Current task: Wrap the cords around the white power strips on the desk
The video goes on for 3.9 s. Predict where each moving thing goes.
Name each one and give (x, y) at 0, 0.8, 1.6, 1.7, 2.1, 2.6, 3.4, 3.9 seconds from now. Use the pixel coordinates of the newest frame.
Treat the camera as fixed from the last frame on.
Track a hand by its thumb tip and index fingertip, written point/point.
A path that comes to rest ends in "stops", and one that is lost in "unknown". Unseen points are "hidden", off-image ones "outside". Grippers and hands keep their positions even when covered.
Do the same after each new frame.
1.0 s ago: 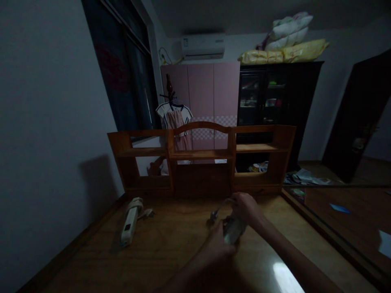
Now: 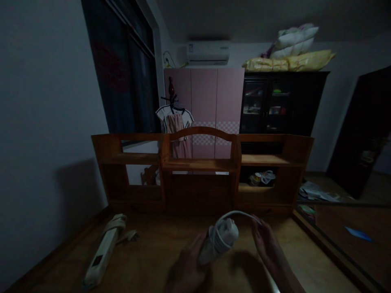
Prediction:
white power strip with blue sockets and grey cord: (216, 243) (210, 240) (230, 263) (219, 245) (195, 232) (206, 234) (198, 234) (211, 241)
left hand: (208, 259)/(207, 234) (216, 260)/(214, 243) (210, 287)/(221, 245) (208, 270)/(212, 237) (200, 241)/(196, 235) (207, 257)/(202, 232) (201, 250)/(189, 220) (208, 262)/(203, 227)
right hand: (261, 222)/(260, 220) (230, 247)/(221, 240) (257, 235)/(257, 222) (268, 232)/(270, 218) (256, 228)/(250, 222) (230, 248)/(221, 238) (266, 225)/(257, 217) (244, 237)/(237, 239)

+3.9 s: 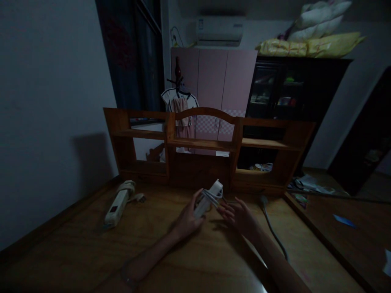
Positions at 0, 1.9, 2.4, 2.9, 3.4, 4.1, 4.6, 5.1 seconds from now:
white power strip with blue sockets and grey cord: (207, 203) (227, 231) (203, 198) (205, 200) (208, 212) (190, 196) (207, 203) (231, 247)
left hand: (204, 217)/(202, 191) (213, 246)/(222, 214) (203, 213)/(196, 190) (207, 216)/(203, 199) (212, 219)/(212, 214) (196, 201)/(191, 195) (207, 215)/(205, 195) unknown

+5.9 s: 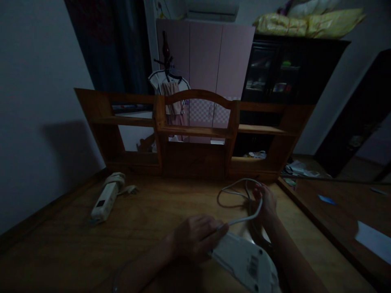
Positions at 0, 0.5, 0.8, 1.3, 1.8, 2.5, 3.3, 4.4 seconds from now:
white power strip with blue sockets and grey cord: (241, 260) (202, 190) (223, 215) (210, 204) (217, 205) (203, 210) (203, 232) (203, 228)
left hand: (216, 256)/(227, 229) (202, 205)/(196, 180) (213, 227)/(217, 197) (195, 215)/(204, 188) (214, 221)/(207, 191) (205, 202)/(213, 206) (208, 206)/(223, 223) (206, 201)/(218, 205)
right hand: (258, 186)/(262, 183) (250, 184)/(256, 172) (235, 190)/(239, 174) (236, 190)/(230, 181) (233, 190)/(228, 187) (229, 190)/(224, 195) unknown

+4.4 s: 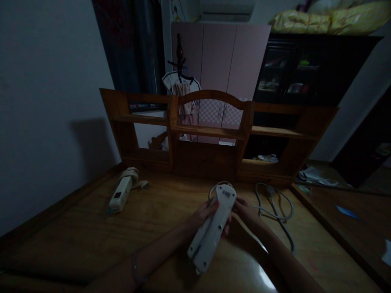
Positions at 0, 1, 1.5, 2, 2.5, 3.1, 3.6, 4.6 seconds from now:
white power strip with blue sockets and grey cord: (213, 227) (194, 183) (205, 204) (223, 230) (206, 194) (200, 196) (208, 216) (219, 225)
left hand: (217, 201)/(230, 206) (201, 182)/(193, 171) (211, 209)/(220, 193) (225, 238)/(236, 222) (213, 200)/(207, 181) (209, 197)/(209, 179) (219, 219)/(222, 212) (225, 241)/(227, 219)
right hand: (229, 199)/(225, 204) (230, 202)/(226, 195) (227, 212)/(230, 210) (231, 207)/(238, 215) (229, 203)/(229, 208) (226, 217)/(227, 219) (225, 219)/(229, 224) (227, 201)/(235, 218)

